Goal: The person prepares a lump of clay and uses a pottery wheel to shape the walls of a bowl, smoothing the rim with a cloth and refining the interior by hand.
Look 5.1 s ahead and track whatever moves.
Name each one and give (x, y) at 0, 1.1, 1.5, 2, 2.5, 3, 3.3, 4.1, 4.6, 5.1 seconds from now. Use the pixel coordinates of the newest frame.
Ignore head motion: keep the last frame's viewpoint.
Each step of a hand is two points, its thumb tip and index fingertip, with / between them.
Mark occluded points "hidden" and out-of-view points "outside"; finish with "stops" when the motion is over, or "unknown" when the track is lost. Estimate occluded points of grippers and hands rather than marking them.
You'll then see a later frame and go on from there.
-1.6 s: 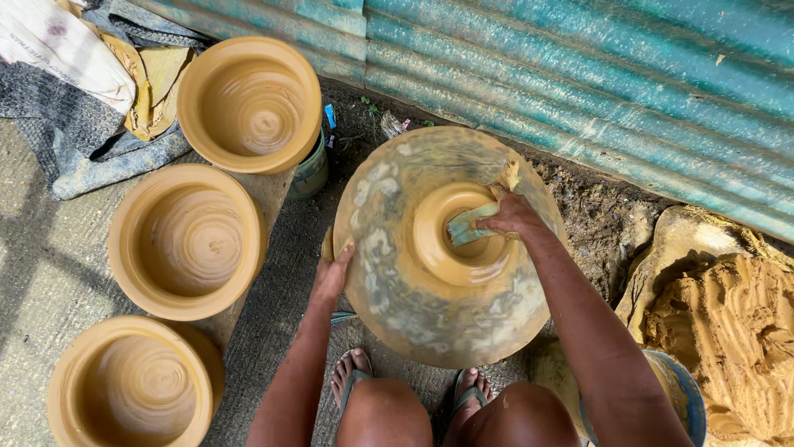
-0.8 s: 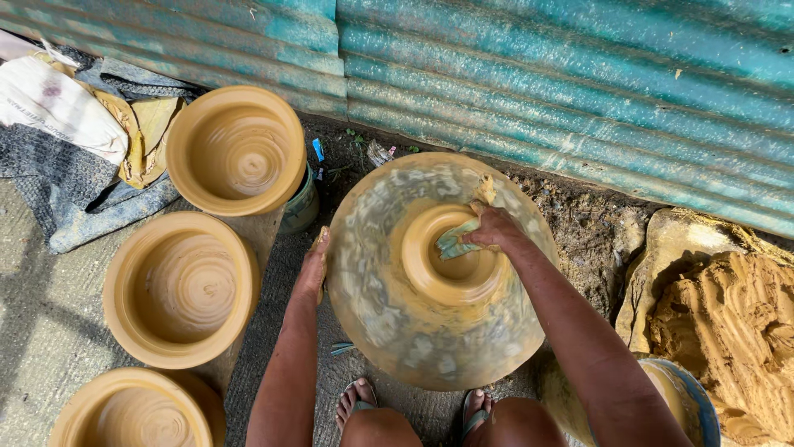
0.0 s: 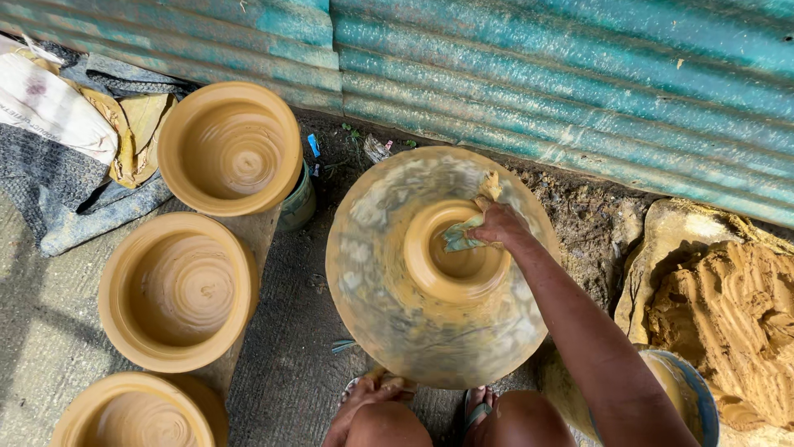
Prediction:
round pottery wheel: (442, 267) (440, 274) (441, 277) (443, 283) (438, 276) stops
left hand: (379, 362)/(370, 349) (346, 319)/(337, 312) (328, 246)/(321, 251) (332, 264)/(329, 268) (335, 291)/(330, 292) (365, 351)/(360, 337) (330, 242)/(324, 250) (354, 347)/(349, 339) (350, 325)/(340, 314) (330, 273)/(327, 273)
right hand: (465, 243)/(481, 213) (470, 238)/(494, 227) (469, 243)/(494, 235) (472, 244)/(498, 232) (474, 242)/(499, 233) (473, 237)/(498, 221) (475, 239)/(499, 223) (473, 236)/(497, 219) (477, 236)/(499, 220) (475, 232)/(498, 211)

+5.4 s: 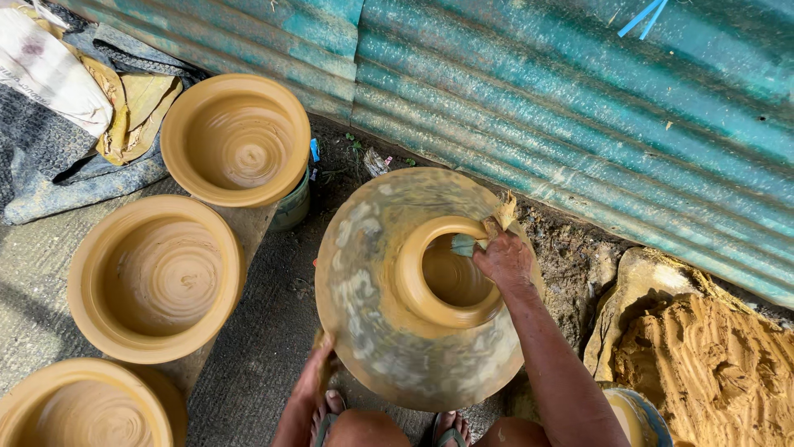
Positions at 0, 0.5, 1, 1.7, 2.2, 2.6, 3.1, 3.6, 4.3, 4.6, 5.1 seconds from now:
left hand: (330, 324)/(318, 315) (363, 372)/(347, 364) (345, 346)/(332, 336) (342, 344)/(323, 329) (354, 359)/(334, 346) (351, 349)/(336, 336) (357, 362)/(342, 344) (348, 356)/(329, 342) (323, 310)/(317, 304) (333, 336)/(316, 333) (316, 274)/(302, 281)
right hand: (473, 251)/(496, 244) (476, 249)/(492, 228) (478, 246)/(495, 254) (474, 250)/(493, 241) (477, 243)/(486, 216) (478, 238)/(490, 219) (483, 239)/(494, 225) (482, 237)/(494, 226) (490, 235)/(499, 228) (492, 232)/(500, 226) (501, 227)/(504, 219)

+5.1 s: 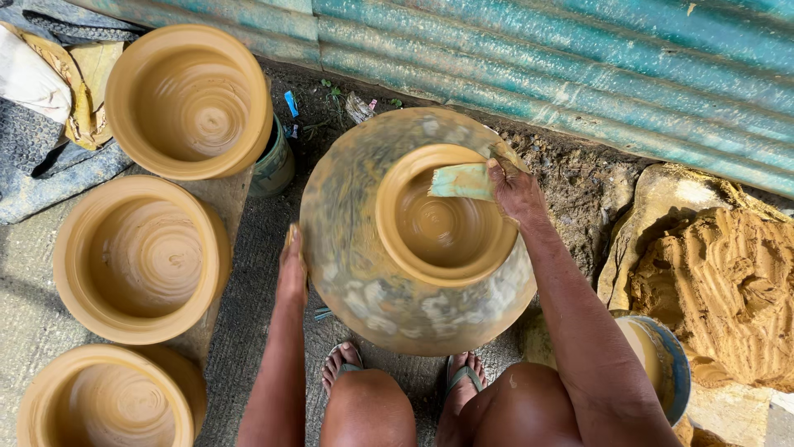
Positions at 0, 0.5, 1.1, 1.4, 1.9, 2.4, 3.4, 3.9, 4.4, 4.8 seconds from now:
clay-stained green cloth strip: (465, 181) (462, 177) (469, 183) (543, 122) (506, 122) (453, 176) (457, 179) (457, 182) (459, 175) (463, 183)
left hand: (302, 235)/(293, 244) (300, 219)/(297, 226) (300, 215)/(298, 212) (309, 242)/(300, 233) (304, 204)/(298, 199) (309, 208)/(303, 207) (306, 238)/(302, 240) (345, 307)/(340, 299) (346, 316)/(338, 302) (299, 230)/(293, 229)
right hand: (492, 159)/(496, 150) (490, 159)/(492, 156) (496, 151)/(505, 143) (543, 123)/(527, 92) (514, 106)/(514, 84) (450, 190)/(479, 142) (453, 188)/(483, 147) (454, 190)/(483, 148) (461, 190)/(484, 157) (462, 193)/(487, 156)

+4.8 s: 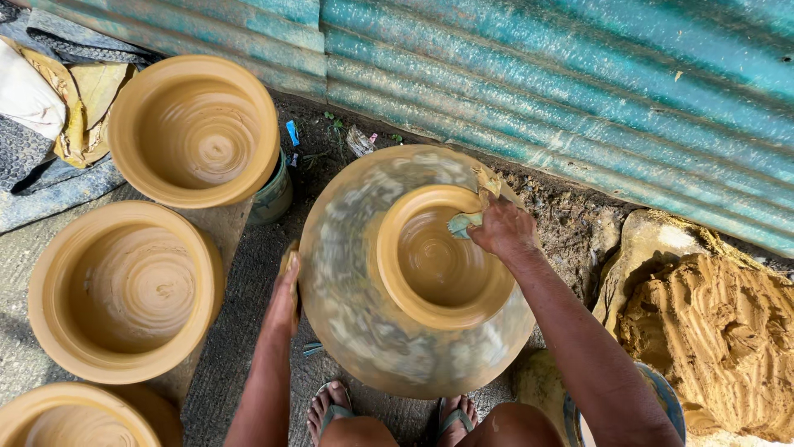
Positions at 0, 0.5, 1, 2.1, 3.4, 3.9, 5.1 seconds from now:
round pottery wheel: (419, 271) (416, 271) (414, 269) (409, 263) (407, 268) (405, 266) (438, 276)
left hand: (305, 262)/(296, 259) (300, 261)/(295, 252) (298, 240)/(296, 240) (296, 264)/(293, 252) (335, 344)/(326, 324) (340, 345)/(330, 330) (324, 340)/(309, 318)
right hand: (468, 232)/(492, 197) (467, 230)/(498, 196) (470, 231)/(498, 207) (475, 229)/(504, 218) (470, 218)/(498, 204) (470, 221)/(501, 204) (478, 216)/(489, 205)

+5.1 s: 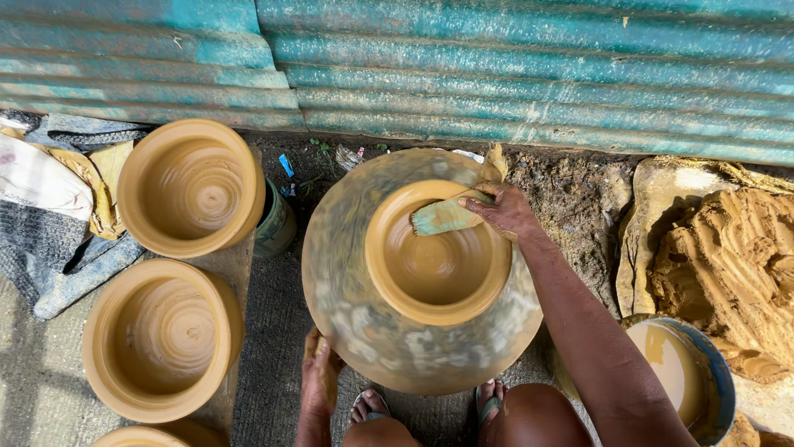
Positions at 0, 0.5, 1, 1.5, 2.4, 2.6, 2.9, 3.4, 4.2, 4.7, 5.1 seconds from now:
wet clay bowl: (438, 252) (437, 250) (434, 247) (429, 244) (433, 247) (430, 247) (431, 242) (424, 242) stops
clay-stained green cloth strip: (454, 214) (454, 211) (453, 209) (449, 206) (458, 210) (460, 214) (466, 214) (511, 223) (678, 379) (664, 426) (664, 426)
thin cutting string: hidden hidden hidden hidden hidden hidden hidden hidden hidden (495, 388) (537, 208)
left hand: (341, 351)/(330, 334) (344, 346)/(332, 335) (341, 337)/(328, 332) (343, 345)/(328, 338) (357, 374)/(344, 358) (351, 369)/(345, 359) (346, 369)/(344, 355) (312, 386)/(311, 373) (340, 370)/(339, 367) (489, 380)/(477, 378) (477, 179)/(455, 172)
right hand: (461, 205)/(474, 193) (462, 203)/(474, 194) (461, 201)/(470, 191) (458, 198)/(466, 191) (472, 190)/(478, 194) (475, 194)/(483, 201) (482, 198)/(491, 208) (529, 217)/(532, 206) (677, 413)/(684, 370) (586, 399)/(584, 355) (596, 262)/(577, 248)

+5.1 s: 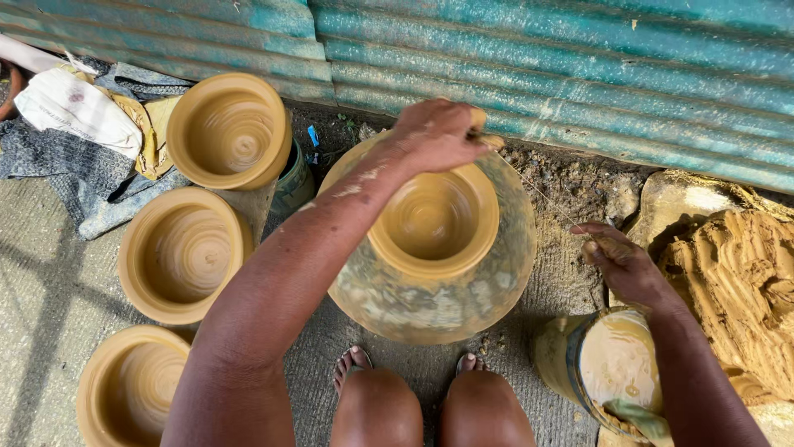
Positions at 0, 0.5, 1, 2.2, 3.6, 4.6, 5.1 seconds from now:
left hand: (483, 154)/(466, 147) (352, 159)/(340, 160) (360, 251)/(355, 245) (306, 223)/(314, 227) (288, 236)/(334, 243) (292, 231)/(335, 239) (321, 237)/(321, 252)
right hand: (587, 247)/(572, 235) (525, 161)/(547, 161) (516, 264)/(517, 261) (427, 249)/(430, 228) (404, 231)/(405, 209) (399, 181)/(406, 180) (434, 172)/(427, 164)

